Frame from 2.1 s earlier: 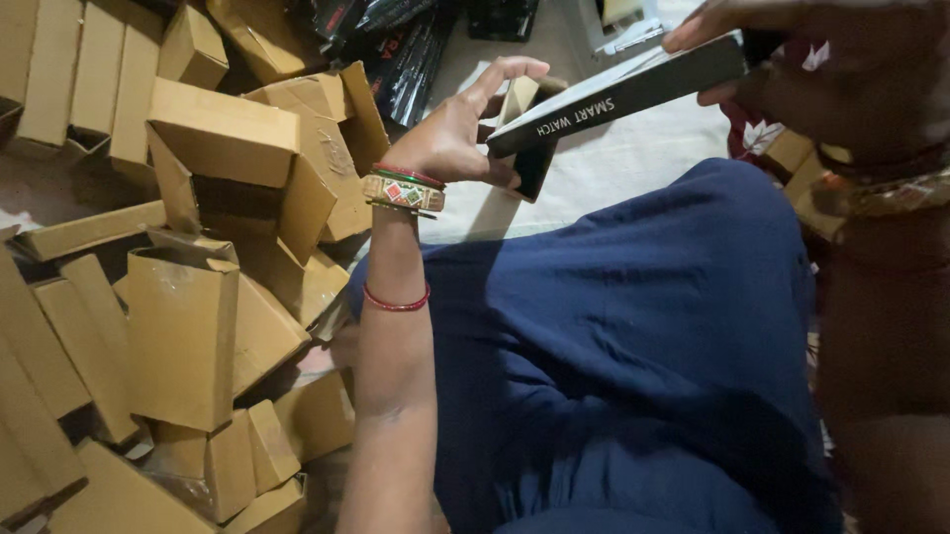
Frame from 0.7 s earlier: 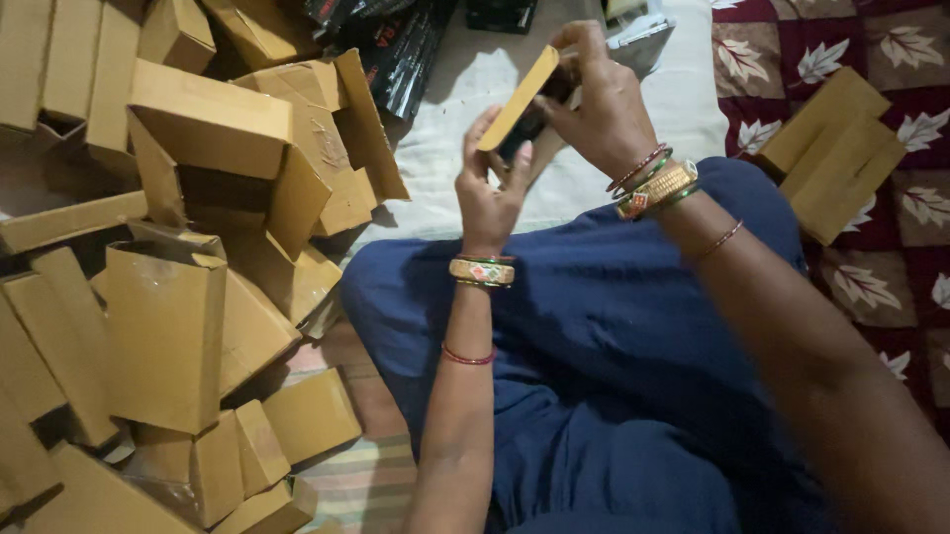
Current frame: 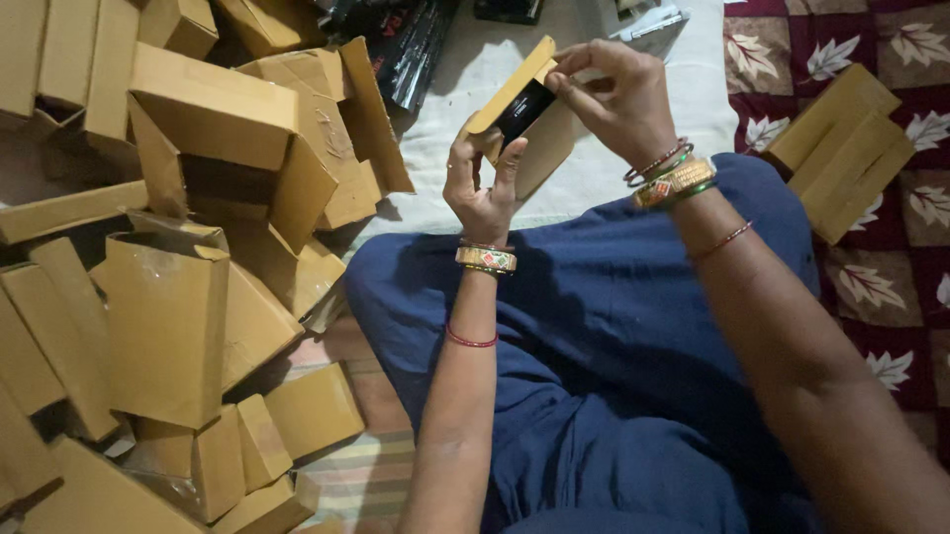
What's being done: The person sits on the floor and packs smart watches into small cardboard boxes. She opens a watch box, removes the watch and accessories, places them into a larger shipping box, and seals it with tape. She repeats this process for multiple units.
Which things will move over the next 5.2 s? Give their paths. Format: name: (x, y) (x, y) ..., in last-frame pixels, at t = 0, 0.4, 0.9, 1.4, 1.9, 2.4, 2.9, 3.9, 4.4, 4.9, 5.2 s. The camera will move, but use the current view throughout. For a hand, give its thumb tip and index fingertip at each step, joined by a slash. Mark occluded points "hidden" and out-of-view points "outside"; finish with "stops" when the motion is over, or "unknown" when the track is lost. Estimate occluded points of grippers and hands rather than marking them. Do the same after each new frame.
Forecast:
black smart watch box: (524, 110) (533, 122) (543, 129) hidden hidden hidden hidden hidden hidden hidden hidden
small brown cardboard box: (528, 123) (536, 133) (543, 132) (547, 137) (545, 139) (544, 137) (560, 131) (560, 130) (554, 128) (555, 130) (554, 136)
strip of clear tape: hidden hidden hidden hidden hidden hidden hidden (653, 4) (648, 63) (683, 52) (564, 113)
left hand: (521, 148)/(487, 129) (491, 140)/(483, 114) (505, 141)/(500, 119) (521, 140)/(507, 120) (509, 143)/(496, 123) (548, 157)/(515, 130) (557, 141)/(543, 136) (550, 136)/(544, 120) (548, 135)/(535, 125) (548, 134)/(532, 119) (546, 140)/(534, 111)
right hand: (554, 79)/(560, 66) (565, 104)/(558, 64) (580, 91)/(565, 60) (592, 99)/(576, 79) (571, 115)/(566, 99) (572, 137)/(565, 111) (579, 136)/(586, 122) outside/(669, 2) (658, 50)/(665, 54) (690, 47)/(697, 47) (580, 129)/(583, 116)

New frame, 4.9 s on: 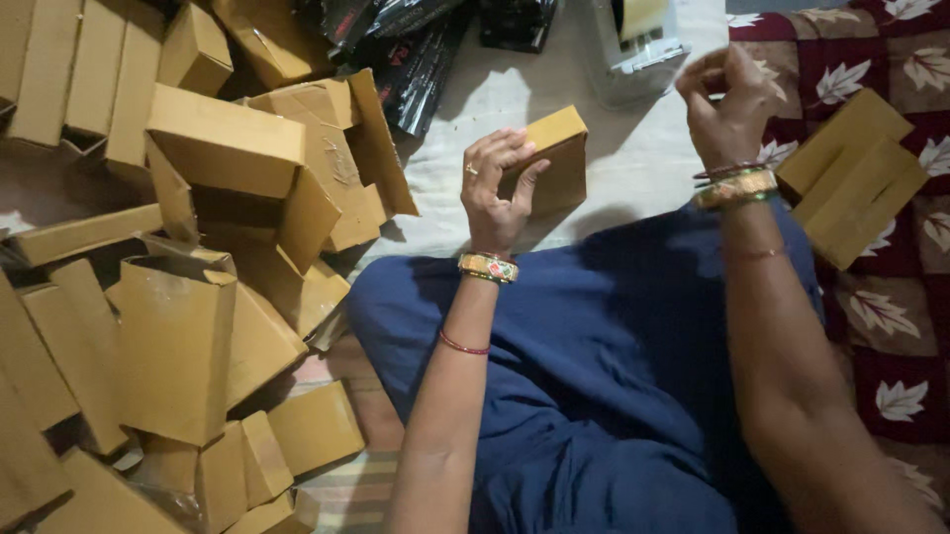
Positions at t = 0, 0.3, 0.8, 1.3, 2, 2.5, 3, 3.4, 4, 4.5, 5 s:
small brown cardboard box: (549, 159) (548, 164) (544, 177) (539, 168) (545, 178) (541, 174) (530, 174) (533, 182) (538, 182) (539, 182) (542, 163)
strip of clear tape: (677, 83) (557, 145) (537, 151) hidden hidden hidden hidden hidden hidden hidden hidden
left hand: (542, 162)/(527, 148) (540, 167)/(528, 141) (537, 158)/(523, 143) (507, 149)/(497, 122) (515, 154)/(519, 151) (530, 153)/(523, 151) (520, 178)/(479, 157) (464, 199)/(464, 197) (498, 209)/(464, 196) (490, 197)/(458, 186) (446, 191)/(447, 178)
right hand: (684, 78)/(690, 79) (572, 159)/(575, 148) (539, 153)/(557, 91) (544, 180)/(556, 161) (548, 166)/(537, 161) (549, 162)/(550, 160) (536, 158)/(538, 132) (605, 158)/(612, 135) (619, 175)/(610, 137) (611, 157)/(612, 124) (636, 155)/(632, 137)

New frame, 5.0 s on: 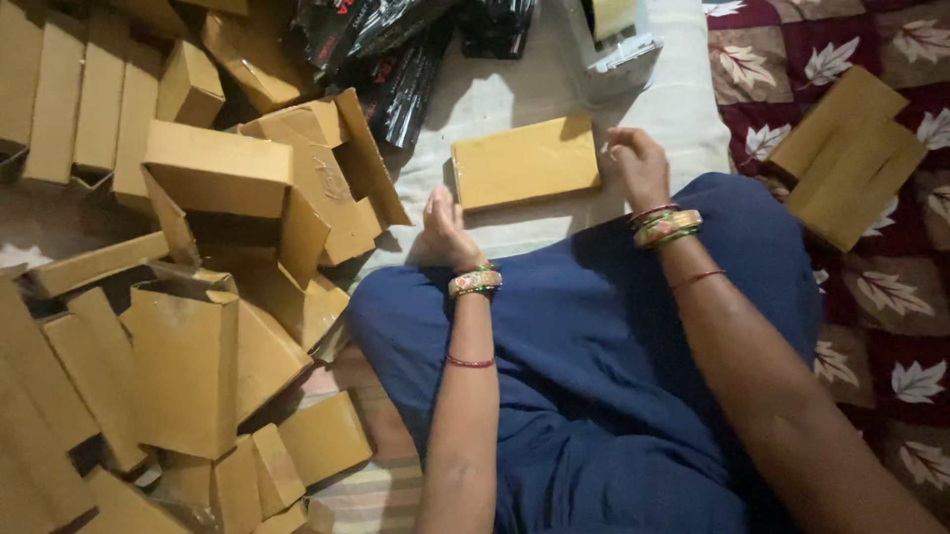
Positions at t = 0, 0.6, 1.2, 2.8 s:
small brown cardboard box: (525, 163) (531, 163) (530, 170) (781, 147)
left hand: (435, 197)/(436, 184) (460, 173)/(458, 167) (465, 184)/(464, 175) (459, 201)/(458, 192)
right hand: (615, 148)/(611, 131) (588, 171)/(603, 128) (589, 174)/(603, 131) (867, 130)/(903, 97)

